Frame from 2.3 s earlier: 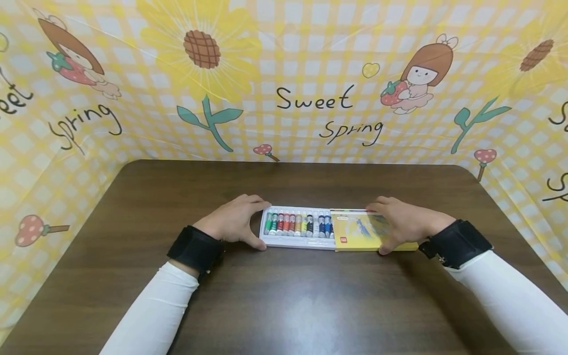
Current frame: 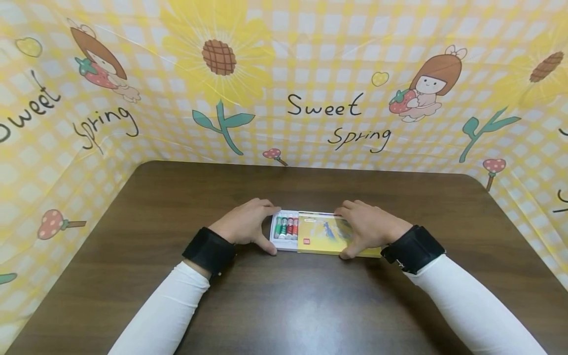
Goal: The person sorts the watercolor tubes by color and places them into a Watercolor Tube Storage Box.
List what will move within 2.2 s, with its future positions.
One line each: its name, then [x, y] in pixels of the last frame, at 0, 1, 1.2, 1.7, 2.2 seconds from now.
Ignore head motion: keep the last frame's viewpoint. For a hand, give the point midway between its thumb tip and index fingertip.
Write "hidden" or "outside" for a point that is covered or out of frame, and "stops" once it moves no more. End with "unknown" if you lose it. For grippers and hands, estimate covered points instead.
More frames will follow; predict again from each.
yellow watercolor box sleeve: [337, 234] [319, 233] [321, 232] [326, 233] hidden
right hand: [327, 234] [309, 232] [316, 230] [334, 232] unknown

